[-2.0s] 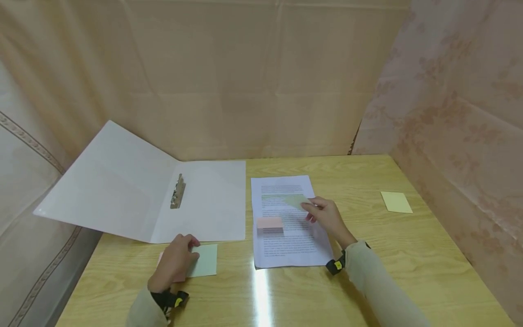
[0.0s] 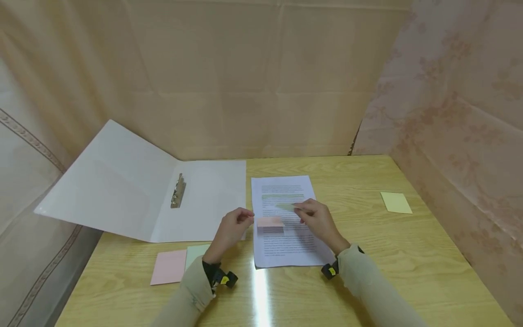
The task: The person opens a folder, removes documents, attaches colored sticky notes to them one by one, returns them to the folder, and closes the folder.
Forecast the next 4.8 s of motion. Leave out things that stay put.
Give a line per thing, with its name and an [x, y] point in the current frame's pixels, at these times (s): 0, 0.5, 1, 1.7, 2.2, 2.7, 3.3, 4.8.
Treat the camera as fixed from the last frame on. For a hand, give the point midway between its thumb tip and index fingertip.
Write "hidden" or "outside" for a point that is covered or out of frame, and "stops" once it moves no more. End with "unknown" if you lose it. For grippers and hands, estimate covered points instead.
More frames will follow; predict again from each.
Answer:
single green sticky note: [287, 207] [282, 213] [278, 217] [280, 220] [280, 218] [284, 216] [292, 213] [295, 228]
left hand: [253, 217] [265, 217] [271, 214] [276, 213] [275, 213] [273, 212] [274, 215] [286, 228]
right hand: [294, 209] [290, 214] [286, 218] [284, 220] [290, 215] [294, 214] [303, 211] [306, 227]

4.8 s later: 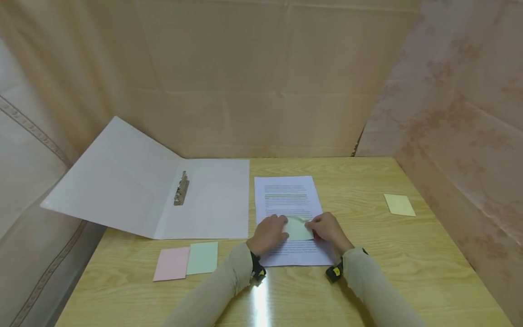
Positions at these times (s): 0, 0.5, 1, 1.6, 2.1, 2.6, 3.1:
left hand: [288, 228] [289, 226] [289, 226] [289, 226] [289, 226] [289, 226] [289, 241]
right hand: [308, 227] [310, 229] [295, 229] [291, 225] [296, 228] [306, 227] [311, 224]

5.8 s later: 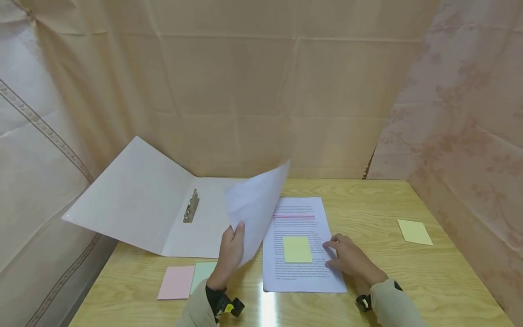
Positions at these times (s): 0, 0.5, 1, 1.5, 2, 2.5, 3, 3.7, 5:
printed page with green highlighting: [257, 208] [242, 207] [229, 216] [227, 219] stops
left hand: [246, 221] [230, 222] [213, 225] [183, 230] [207, 223] [263, 234] [283, 253] [285, 258] [285, 258]
right hand: [325, 255] [321, 252] [319, 254] [320, 254] [320, 255] [321, 255] [320, 254] [331, 242] [412, 234]

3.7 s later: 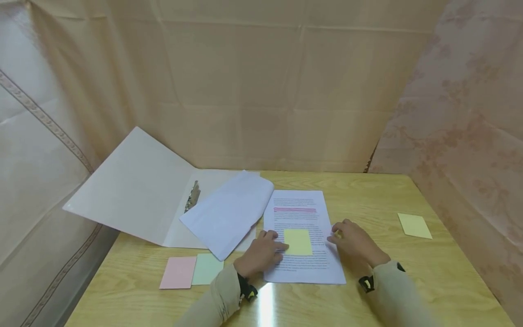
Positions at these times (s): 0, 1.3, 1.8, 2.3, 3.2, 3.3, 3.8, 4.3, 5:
yellow sticky note pad: [415, 226] [412, 221] [412, 224] [413, 225] [381, 220] [375, 220] [347, 217] [329, 219] [302, 230]
left hand: [285, 251] [285, 251] [285, 251] [284, 250] [283, 247] [283, 247] [282, 245] [283, 244] [288, 227]
right hand: [331, 236] [411, 228] [409, 232] [416, 229] [393, 217] [387, 216] [357, 213] [339, 215] [313, 226]

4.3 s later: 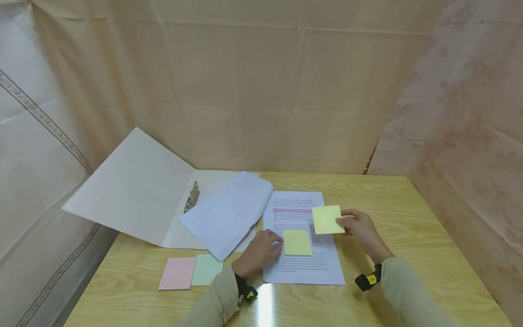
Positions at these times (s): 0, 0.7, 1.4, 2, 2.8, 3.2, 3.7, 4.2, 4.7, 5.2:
yellow sticky note pad: [328, 220] [301, 232] [294, 236] [290, 238] [288, 241] [287, 245] [290, 247] [289, 250] [280, 256] [261, 249]
single yellow sticky note: hidden hidden hidden hidden hidden [290, 237] [291, 230] [289, 230] [319, 209] [325, 208]
left hand: [282, 245] [287, 227] [286, 229] [285, 228] [286, 229] [284, 228] [288, 225] [289, 233] [280, 243] [256, 239]
right hand: [338, 216] [312, 227] [302, 228] [293, 234] [287, 243] [290, 241] [297, 235] [295, 235] [318, 212] [328, 219]

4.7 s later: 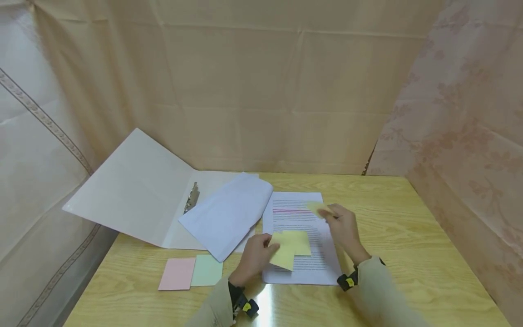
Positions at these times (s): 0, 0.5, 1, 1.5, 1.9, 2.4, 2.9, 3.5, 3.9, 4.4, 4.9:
yellow sticky note pad: [281, 253] [263, 245] [249, 258] [246, 271] [246, 270] [240, 266] stops
single yellow sticky note: [318, 209] [325, 208] [320, 212] [316, 213] [315, 213] [314, 214] [308, 215] [302, 221] [296, 225] [295, 226] [297, 235]
left hand: [279, 244] [256, 239] [245, 250] [240, 262] [237, 263] [241, 254] [254, 236] [282, 226] [290, 221] [290, 225] [288, 232]
right hand: [317, 212] [327, 219] [325, 216] [322, 216] [321, 217] [320, 217] [317, 217] [310, 223] [305, 227] [299, 229] [306, 232]

